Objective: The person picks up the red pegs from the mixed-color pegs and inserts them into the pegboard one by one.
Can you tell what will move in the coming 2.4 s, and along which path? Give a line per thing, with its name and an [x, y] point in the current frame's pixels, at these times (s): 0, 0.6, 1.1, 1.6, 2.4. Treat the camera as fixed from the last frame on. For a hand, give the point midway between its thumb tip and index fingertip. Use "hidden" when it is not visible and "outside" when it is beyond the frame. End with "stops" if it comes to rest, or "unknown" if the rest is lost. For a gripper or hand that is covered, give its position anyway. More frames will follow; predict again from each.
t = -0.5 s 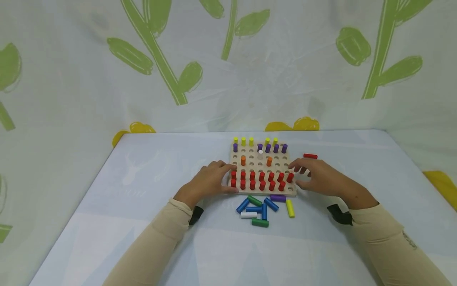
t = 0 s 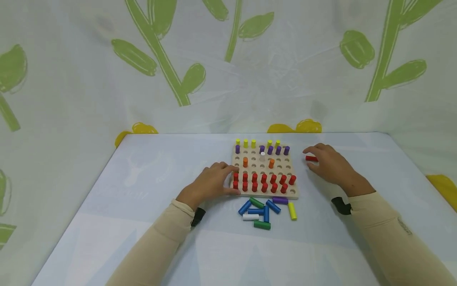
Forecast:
red wooden peg: [312, 159] [311, 159] [312, 164] [306, 172] [299, 183]
right hand: [305, 161] [307, 162] [307, 168] [302, 176] [296, 187]

